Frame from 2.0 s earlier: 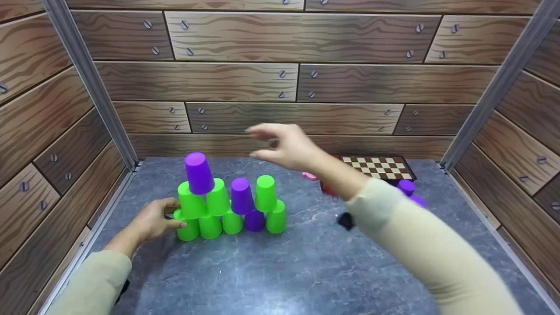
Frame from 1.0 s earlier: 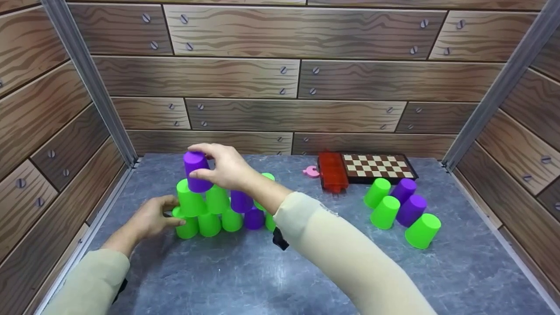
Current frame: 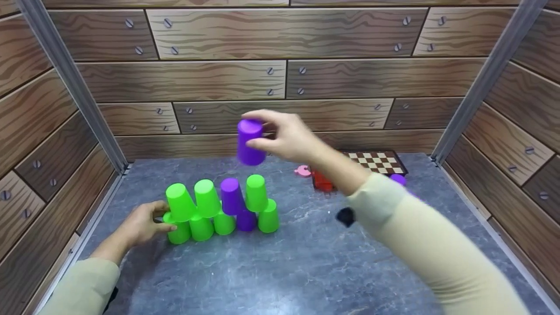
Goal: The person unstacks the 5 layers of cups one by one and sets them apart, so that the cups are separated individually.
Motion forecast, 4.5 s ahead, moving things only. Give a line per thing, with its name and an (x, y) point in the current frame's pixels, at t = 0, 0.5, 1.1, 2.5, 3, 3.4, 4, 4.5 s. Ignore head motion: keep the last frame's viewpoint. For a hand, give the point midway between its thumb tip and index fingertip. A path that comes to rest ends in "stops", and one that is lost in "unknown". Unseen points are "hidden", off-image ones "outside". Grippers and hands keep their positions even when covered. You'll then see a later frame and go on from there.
purple plastic cup: (251, 142) (325, 143) (372, 176) (388, 227) stops
right hand: (255, 137) (330, 138) (375, 171) (395, 222) (392, 223) (392, 223) (391, 221) (370, 193)

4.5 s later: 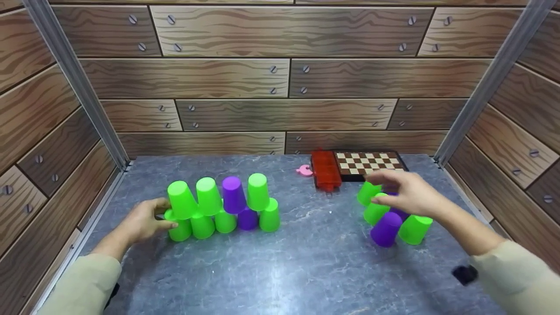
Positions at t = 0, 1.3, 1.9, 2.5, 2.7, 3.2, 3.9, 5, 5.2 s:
green plastic cup: (258, 192) (257, 191) (283, 180) (334, 180) (342, 183) (349, 189) stops
right hand: (373, 193) (263, 187) (288, 177) (340, 177) (347, 180) (353, 186) (353, 191) (355, 181) (344, 173)

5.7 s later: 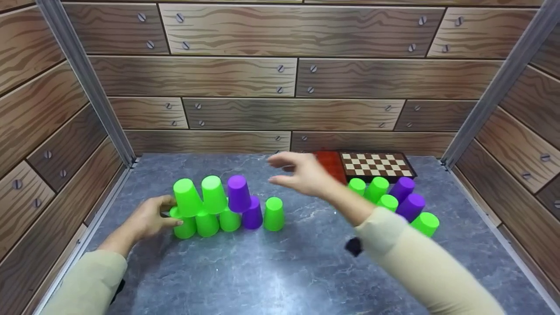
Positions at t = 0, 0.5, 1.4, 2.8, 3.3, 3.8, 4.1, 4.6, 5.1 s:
purple plastic cup: (239, 193) (238, 193) (290, 182) (362, 208) (361, 212) (360, 213) stops
right hand: (277, 175) (244, 185) (295, 176) (366, 204) (365, 207) (363, 208) (364, 208) (365, 207) (351, 189)

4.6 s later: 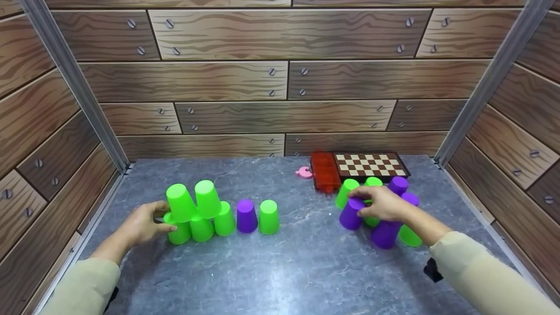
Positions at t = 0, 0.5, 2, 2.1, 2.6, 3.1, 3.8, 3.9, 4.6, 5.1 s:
green plastic cup: (207, 199) (207, 199) (208, 199) (213, 196) (263, 183) (321, 189) (357, 220) (358, 223) (357, 232) (357, 233)
right hand: (359, 207) (344, 190) (214, 191) (218, 189) (270, 178) (329, 185) (364, 217) (364, 220) (366, 227) (366, 228)

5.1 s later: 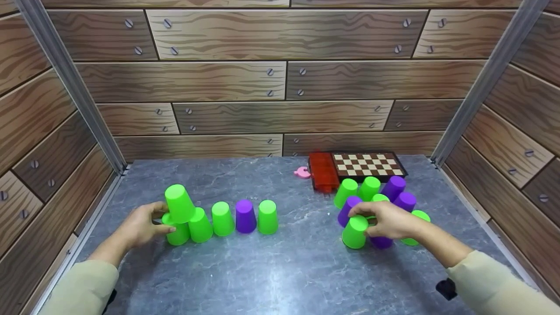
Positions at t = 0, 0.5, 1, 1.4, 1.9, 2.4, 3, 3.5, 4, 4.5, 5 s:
green plastic cup: (180, 204) (180, 204) (180, 204) (180, 204) (180, 204) (182, 202) (236, 181) (296, 172) (321, 187) (324, 196) (321, 197)
right hand: (364, 227) (366, 226) (338, 202) (261, 183) (189, 189) (184, 197) (238, 176) (298, 168) (325, 183) (330, 194) (327, 195)

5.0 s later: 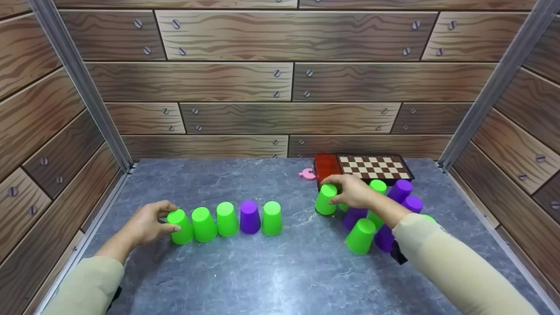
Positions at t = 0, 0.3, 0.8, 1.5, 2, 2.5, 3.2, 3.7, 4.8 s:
green plastic cup: (272, 218) (272, 218) (272, 218) (272, 218) (272, 218) (272, 218) (272, 217) (316, 214) (328, 213)
right hand: (332, 197) (331, 196) (330, 195) (331, 190) (308, 186) (283, 209) (282, 214) (325, 212) (339, 210)

